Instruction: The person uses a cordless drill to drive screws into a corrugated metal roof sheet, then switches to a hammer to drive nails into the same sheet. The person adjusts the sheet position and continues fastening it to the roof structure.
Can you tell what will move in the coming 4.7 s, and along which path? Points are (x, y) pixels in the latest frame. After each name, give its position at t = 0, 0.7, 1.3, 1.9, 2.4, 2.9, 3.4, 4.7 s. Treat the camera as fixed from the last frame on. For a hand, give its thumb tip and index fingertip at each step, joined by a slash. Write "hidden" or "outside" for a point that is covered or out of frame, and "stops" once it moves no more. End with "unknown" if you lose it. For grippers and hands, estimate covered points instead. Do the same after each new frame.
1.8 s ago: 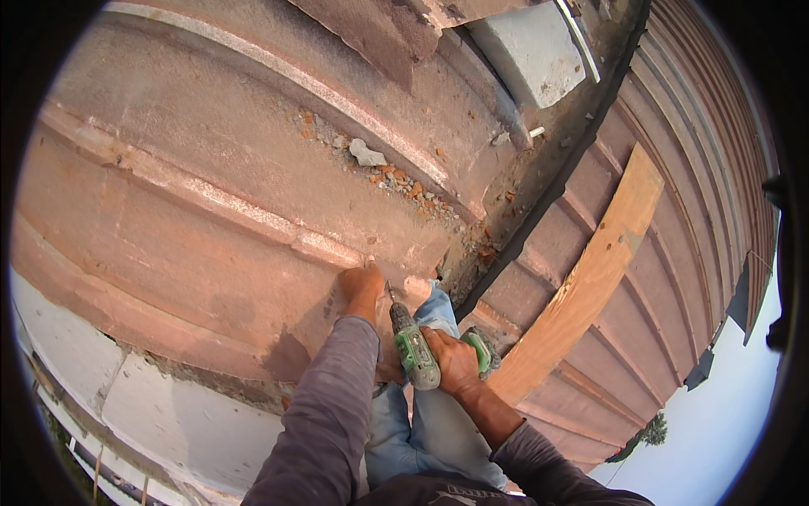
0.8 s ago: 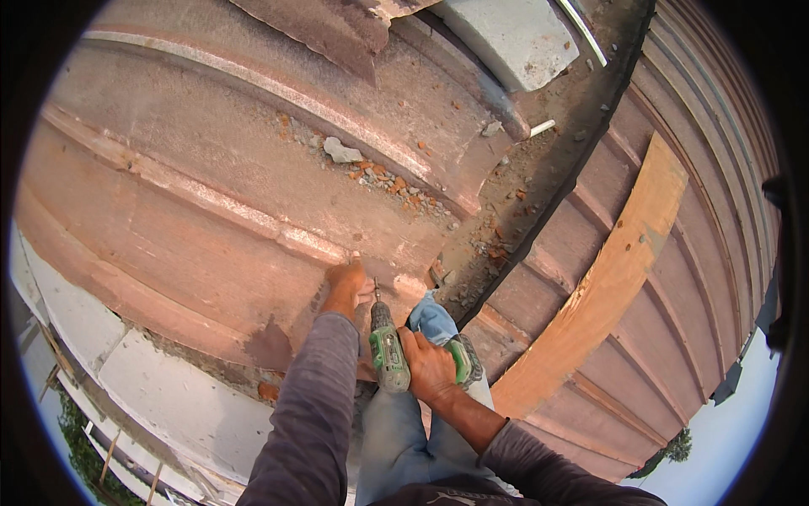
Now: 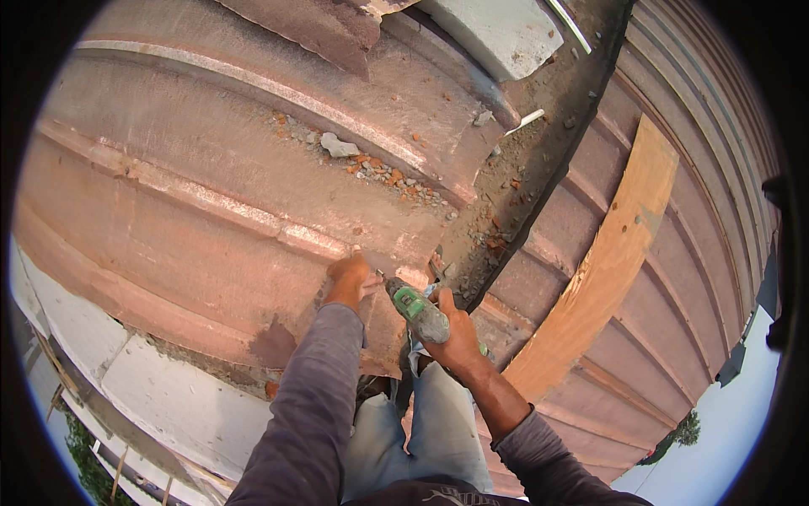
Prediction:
green cordless drill: (426, 318) (429, 329) (443, 328) (433, 347) (423, 334) (429, 339) (421, 330) (430, 333)
left hand: (358, 246)/(358, 265) (361, 251)/(359, 273) (363, 251)/(352, 273) (383, 275)/(388, 280) (382, 276)/(388, 281) (383, 276)/(393, 280) (385, 275)/(395, 277) (397, 276)/(408, 280)
right hand: (419, 328)/(433, 306) (420, 335)/(423, 308) (440, 343)/(446, 317) (426, 360)/(433, 327) (419, 352)/(423, 313) (431, 343)/(426, 314) (415, 342)/(418, 315) (423, 339)/(425, 310)

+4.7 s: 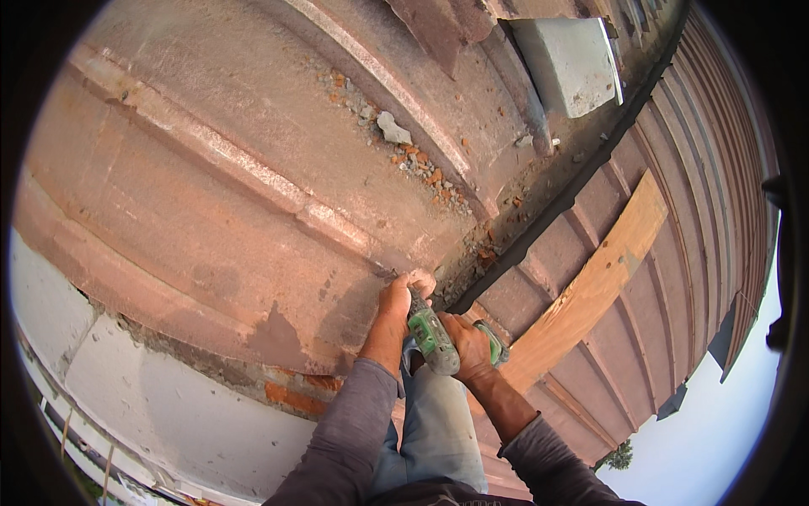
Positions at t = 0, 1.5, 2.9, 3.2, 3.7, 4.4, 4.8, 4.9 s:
green cordless drill: (440, 339) (436, 331) (406, 335) (407, 334) (406, 336) (409, 343) stops
left hand: (406, 274)/(415, 280) (418, 288)/(421, 287) (373, 273)/(381, 270) (373, 274)/(378, 269) (369, 263)/(381, 266) (372, 259)/(380, 264) (372, 271)/(381, 273) (372, 271)/(382, 273)
right hand: (432, 344)/(438, 315) (431, 335)/(433, 307) (405, 344)/(417, 322) (402, 346)/(417, 325) (405, 346)/(418, 329) (404, 352)/(418, 335) stops

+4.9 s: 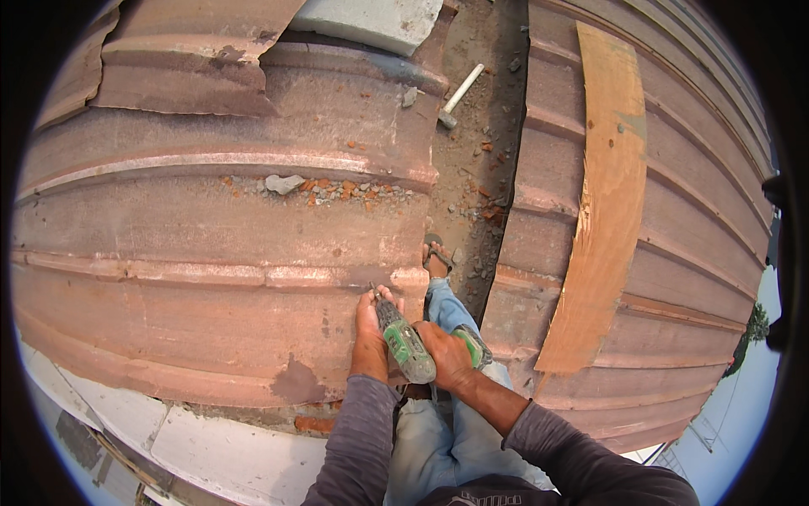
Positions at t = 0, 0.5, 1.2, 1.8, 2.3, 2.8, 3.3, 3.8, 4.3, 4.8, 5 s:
green cordless drill: (413, 344) (419, 347) (433, 347) (323, 194) (342, 191) stops
long roofing screw: hidden hidden hidden (237, 181) (248, 219) stops
left hand: (370, 292)/(379, 289) (374, 292)/(382, 291) (376, 288)/(385, 284) (271, 248)/(237, 251) (282, 249)/(246, 256) unknown
right hand: (411, 354)/(417, 334) (414, 363)/(420, 334) (433, 365)/(430, 334) (335, 202)/(309, 199) (433, 241)/(433, 235) (395, 254)/(382, 267) (387, 256)/(374, 270) (394, 256)/(381, 271) (393, 250)/(380, 264) (395, 248)/(380, 259) (407, 238)/(390, 246)

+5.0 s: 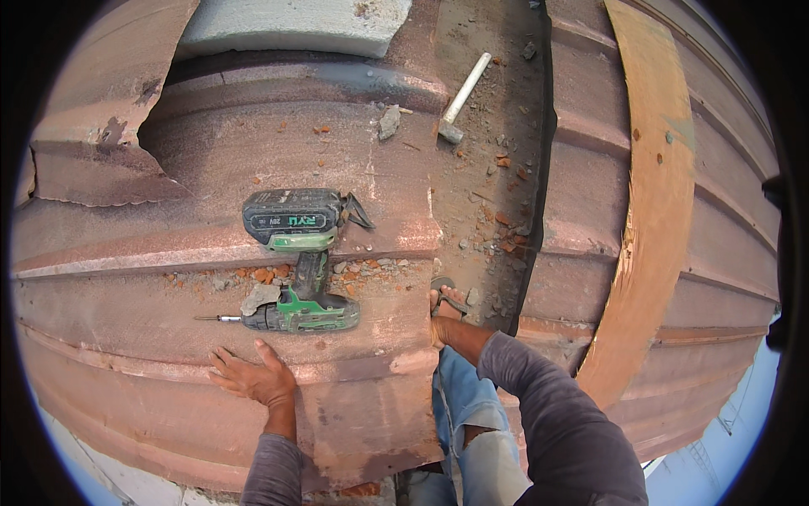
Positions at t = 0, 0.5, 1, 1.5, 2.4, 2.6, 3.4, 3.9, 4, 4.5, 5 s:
reddish corrugated metal roof sheet: (209, 342) (209, 342) (209, 342) (209, 342) (209, 342) (209, 342) (209, 342) (285, 356) (288, 355) (298, 356) (306, 354)
left hand: (257, 342)/(216, 349) (256, 342)/(216, 349) (271, 340)/(225, 346) (279, 337)/(231, 338) (311, 338)/(264, 363) (315, 347)/(264, 362) (474, 453)/(466, 438) (424, 386)/(441, 363) (419, 387)/(437, 360) stops
right hand: (410, 294)/(390, 303) (425, 291)/(403, 295) (424, 354)/(430, 337) (384, 370)/(374, 338) (385, 358)/(379, 321) (386, 355)/(379, 318) (488, 350)/(489, 334) (423, 301)/(405, 309) (422, 313)/(407, 320) (423, 320)/(410, 324) (429, 319)/(409, 329)

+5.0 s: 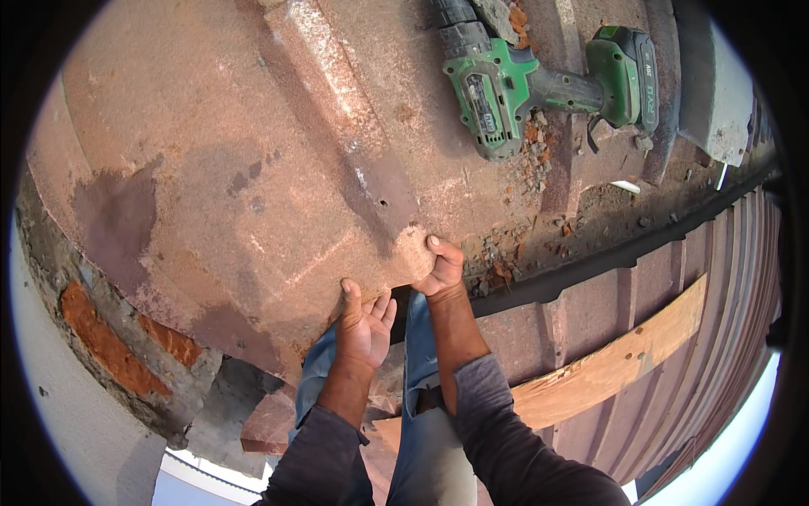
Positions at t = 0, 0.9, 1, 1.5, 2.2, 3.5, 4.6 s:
reddish corrugated metal roof sheet: (303, 108) (284, 95) (285, 88) (283, 96) (295, 124) (286, 135) (273, 54)
left hand: (342, 283)/(366, 272) (346, 437)/(330, 417) (348, 437)/(332, 417) (347, 432)/(329, 413) (371, 408)/(356, 387) (401, 130)/(325, 51) (383, 147)/(320, 68)
right hand: (440, 238)/(402, 221) (446, 197)/(422, 185) (448, 195)/(423, 183) (451, 201)/(427, 183) (470, 197)/(443, 180) (455, 193)/(429, 185) (447, 204)/(422, 203)

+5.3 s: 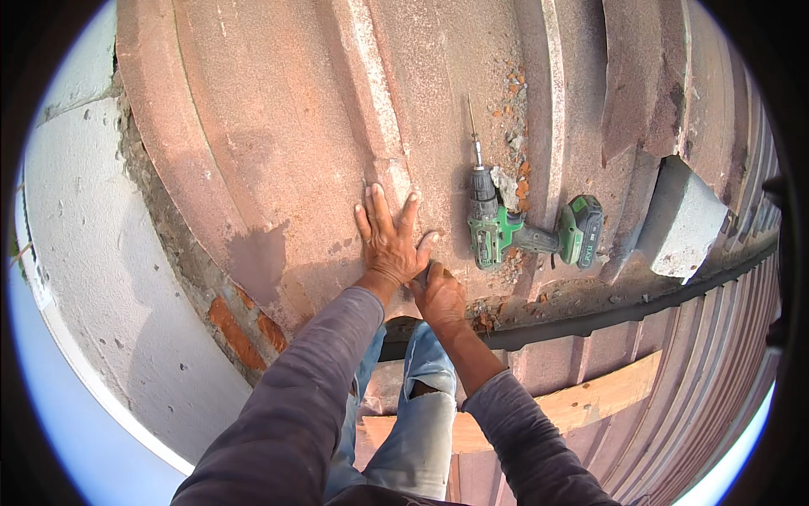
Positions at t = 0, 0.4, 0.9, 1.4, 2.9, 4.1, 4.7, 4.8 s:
green cordless drill: (521, 234) (521, 234) (521, 234) (519, 222) (451, 398) (448, 375) (452, 366) (452, 369)
long roofing screw: (470, 113) (470, 113) (470, 113) (470, 113) hidden (399, 287) stops
left hand: (431, 237)/(411, 192) (431, 250)/(419, 194) (424, 253)/(419, 192) (426, 254)/(420, 193) (424, 294)/(437, 301) (428, 287)/(436, 292) (430, 282)/(449, 286) (424, 277)/(449, 286)
right hand: (411, 282)/(432, 273) (414, 276)/(435, 269) (418, 271)/(432, 265) (513, 226)/(526, 203) (448, 405)/(458, 379) (442, 381)/(457, 369) (445, 379)/(460, 355) (444, 387)/(458, 356)

